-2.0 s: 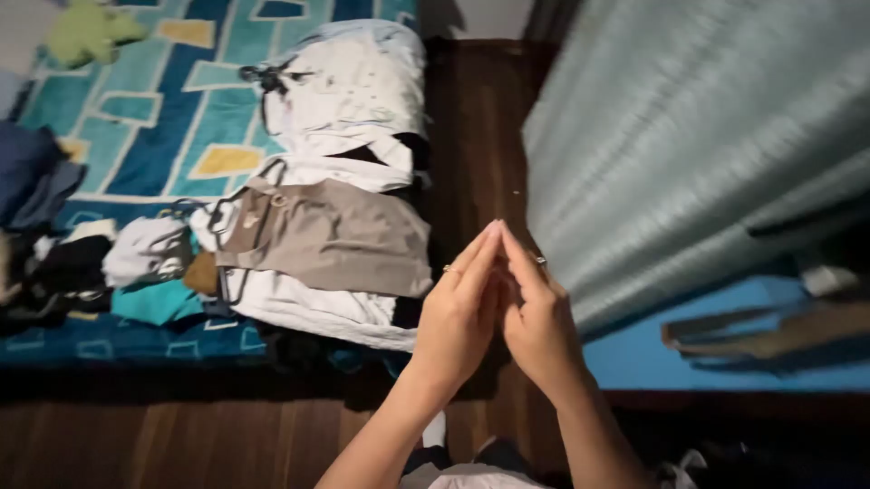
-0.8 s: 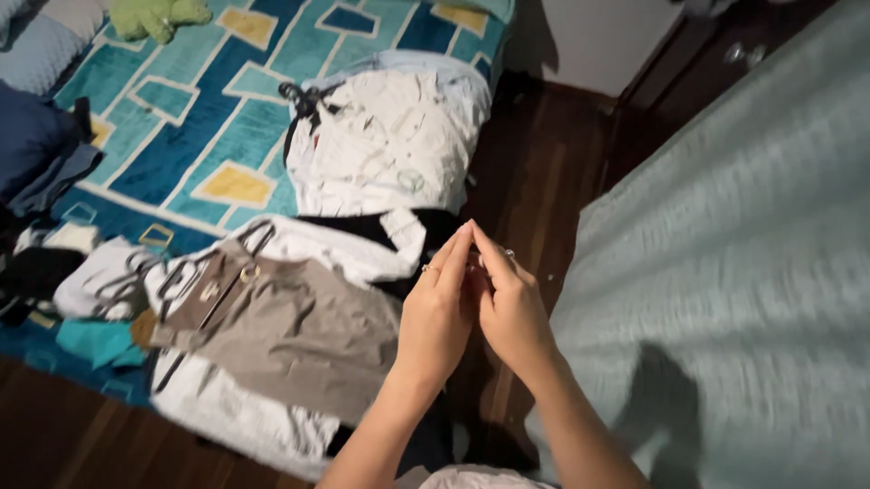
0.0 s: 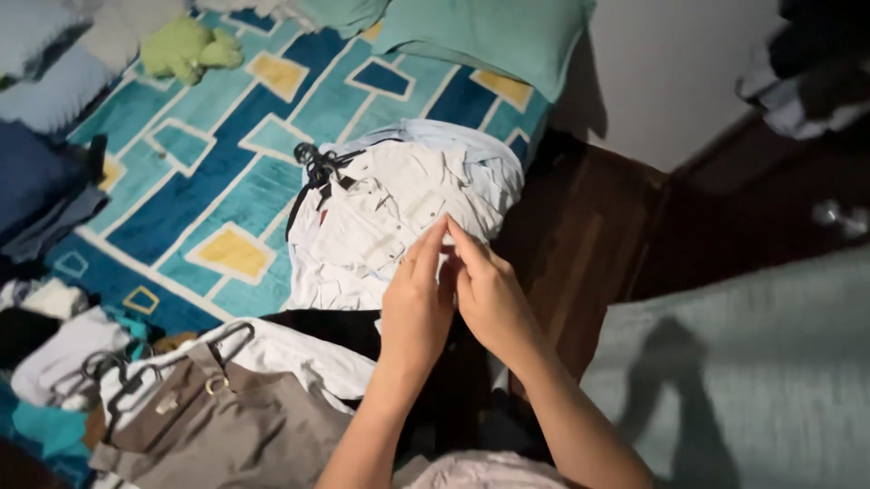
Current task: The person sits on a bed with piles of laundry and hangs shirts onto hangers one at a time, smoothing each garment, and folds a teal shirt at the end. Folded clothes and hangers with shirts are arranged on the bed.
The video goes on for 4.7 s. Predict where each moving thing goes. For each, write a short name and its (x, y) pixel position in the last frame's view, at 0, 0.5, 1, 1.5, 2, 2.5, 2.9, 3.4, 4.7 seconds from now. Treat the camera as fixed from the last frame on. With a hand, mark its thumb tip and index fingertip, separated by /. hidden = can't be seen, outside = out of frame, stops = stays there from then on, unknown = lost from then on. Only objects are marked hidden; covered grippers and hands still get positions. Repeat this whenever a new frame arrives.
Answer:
white peace-sign button shirt on black hanger: (383, 217) (383, 217) (383, 217) (383, 217) (383, 217) (433, 228) (440, 235) (426, 191) (432, 422)
left hand: (444, 272)/(439, 218) (484, 180)/(473, 127) (454, 132)/(433, 73) (400, 124)/(371, 89) (367, 184)/(343, 182) (377, 214)/(372, 220) (382, 216)/(377, 224) (385, 190)/(361, 181) (399, 454)/(391, 463)
right hand: (461, 264)/(448, 217) (495, 174)/(474, 134) (455, 119)/(436, 80) (395, 97)/(378, 74) (374, 133)/(362, 127) (370, 184)/(358, 171) (367, 188)/(366, 183) (377, 139)/(373, 142) (430, 308)/(421, 314)

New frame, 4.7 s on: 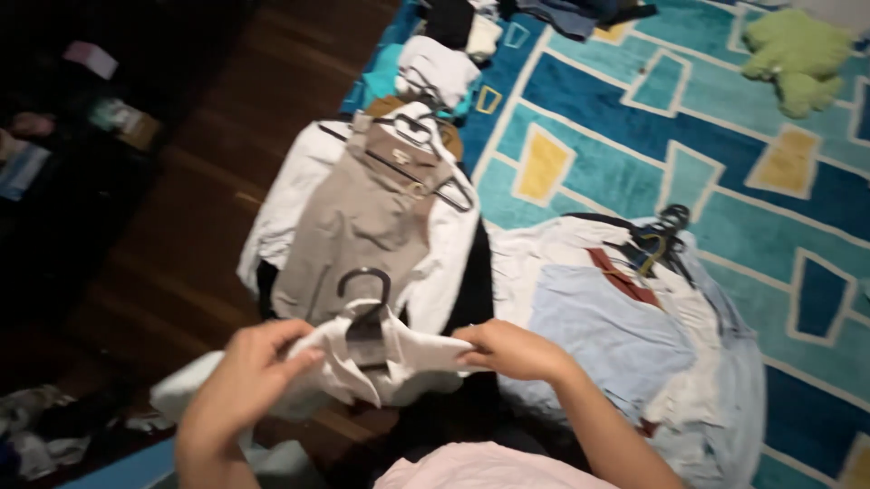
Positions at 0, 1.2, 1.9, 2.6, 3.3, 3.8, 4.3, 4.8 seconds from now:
white peace-sign button shirt on black hanger: (364, 369) (378, 233) stops
light blue T-shirt on yellow hanger: (609, 333) (609, 333) (609, 333) (609, 333) (609, 333) (615, 359) (618, 363) (652, 356)
left hand: (316, 354)/(314, 345) (424, 227)/(418, 193) (461, 260)/(462, 226) (569, 301)/(577, 268) (614, 301)/(622, 271) (610, 305)/(610, 285) (617, 306)/(614, 287) (632, 309)/(637, 268)
right hand: (462, 372)/(459, 360) (443, 237)/(455, 199) (461, 259)/(467, 224) (579, 301)/(590, 269) (638, 295)/(646, 272) (650, 282)/(659, 271) (657, 283)/(663, 265) (688, 300)/(698, 284)

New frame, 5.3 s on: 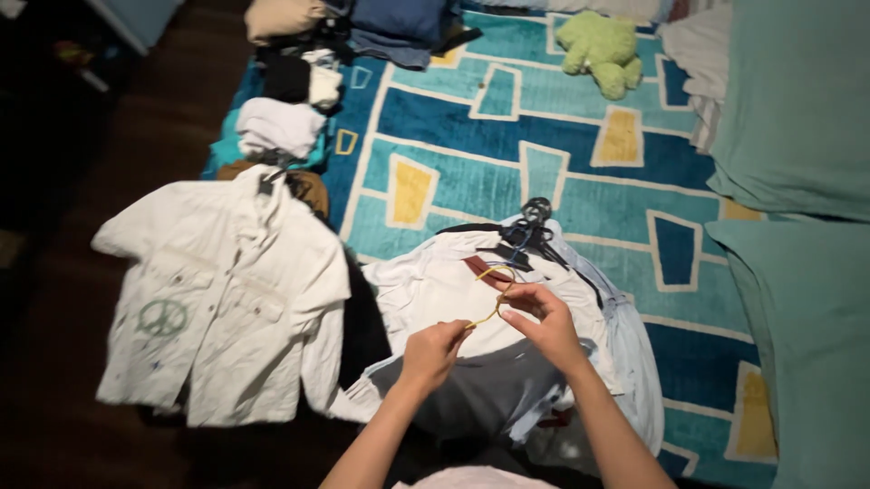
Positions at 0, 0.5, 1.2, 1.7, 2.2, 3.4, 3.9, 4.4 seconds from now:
light blue T-shirt on yellow hanger: (469, 387) (351, 452) outside (72, 477) (179, 343) (217, 313) (217, 313) (216, 291)
left hand: (470, 332)/(469, 328) (283, 413)/(283, 389) outside outside (174, 230)/(139, 192) (311, 327)/(299, 281) (307, 337)/(289, 304) (245, 417)/(225, 415)
right hand: (507, 314)/(507, 294) (366, 408)/(355, 400) (179, 447)/(176, 439) (205, 420)/(201, 412) (277, 257)/(294, 235) (314, 301)/(329, 276) (328, 302)/(338, 278) (290, 352)/(274, 324)

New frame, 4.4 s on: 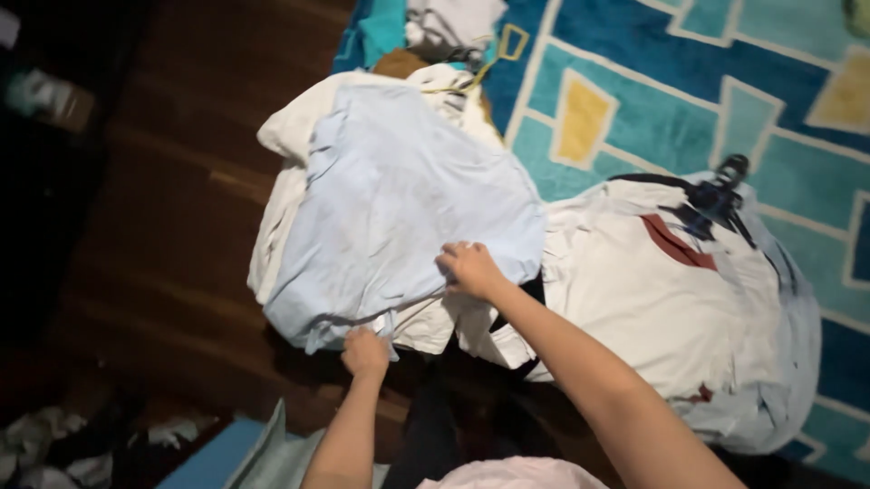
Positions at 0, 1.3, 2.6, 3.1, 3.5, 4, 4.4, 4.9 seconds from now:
light blue T-shirt on yellow hanger: (394, 217) (406, 221) (369, 226) stops
white red-collared shirt on blue hanger: (639, 306) (639, 306) (639, 306) (634, 312) (643, 333) (752, 392) outside hidden
left hand: (383, 339)/(363, 334) (428, 328)/(410, 287) (592, 281)/(594, 246) (591, 304)/(582, 274) (615, 292)/(613, 255) (662, 275)/(676, 265) (810, 328)/outside outside
right hand: (450, 291)/(437, 259) (536, 297)/(539, 267) (641, 266)/(652, 243) (638, 248)/(645, 238) (647, 267)/(649, 260) (727, 302)/(718, 290) outside outside

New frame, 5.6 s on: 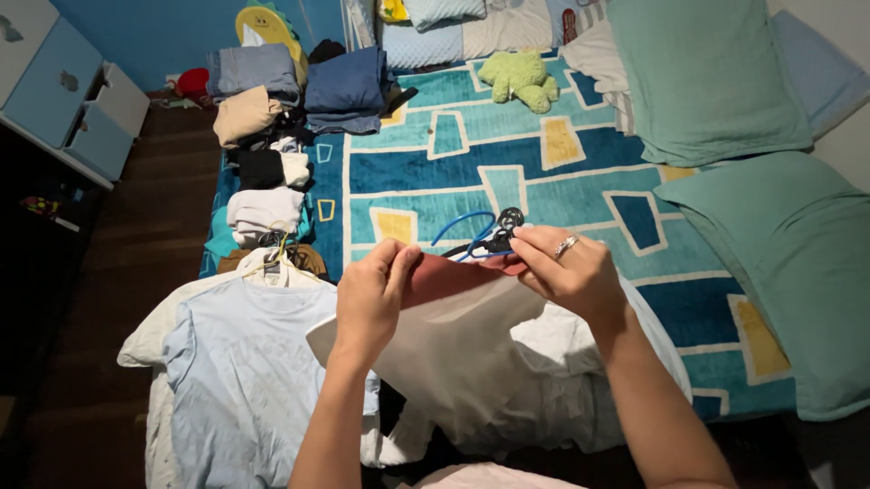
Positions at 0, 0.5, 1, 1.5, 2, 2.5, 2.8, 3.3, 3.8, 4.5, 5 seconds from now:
white red-collared shirt on blue hanger: (455, 346) (466, 351) (456, 353) (412, 323) outside outside (118, 487) (257, 399) (246, 389) stops
left hand: (413, 246)/(410, 261) (425, 261)/(420, 272) (414, 257)/(408, 249) (309, 276)/(276, 275) outside outside outside (212, 313)/(198, 311) (280, 370)/(258, 336) (315, 457)/(291, 416) (333, 411)/(315, 373)
right hand: (516, 261)/(517, 241) (512, 238)/(520, 231) (521, 270)/(505, 255) (495, 226)/(497, 204) (307, 382)/(291, 370) outside/(87, 487) (247, 370)/(245, 369) (335, 316)/(339, 314) (316, 366)/(313, 335) (337, 384)/(329, 352) (389, 374)/(384, 345)

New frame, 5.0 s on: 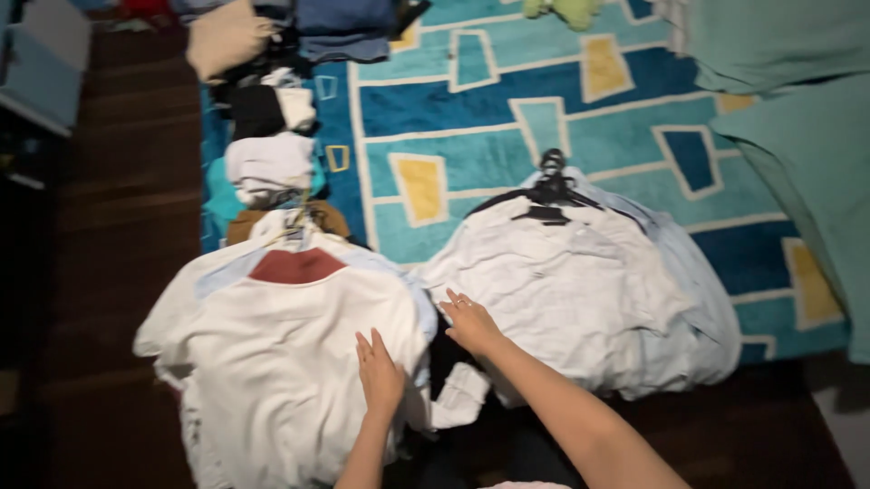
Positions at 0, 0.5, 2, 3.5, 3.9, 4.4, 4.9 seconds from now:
white printed T-shirt on black hanger: (551, 299) (551, 299) (577, 276) outside (815, 394) (823, 387) (795, 376)
left hand: (395, 369)/(373, 333) (495, 316)/(480, 282) (555, 289)/(539, 266) (707, 250)/(693, 245) (679, 235)/(665, 230) (654, 239)/(642, 223) (641, 246)/(677, 222)
right hand: (451, 332)/(443, 304) (547, 313)/(544, 285) (571, 225)/(571, 212) (845, 237)/(854, 201) (844, 212)/(835, 201) (815, 200)/(834, 186) (810, 195)/(819, 170)

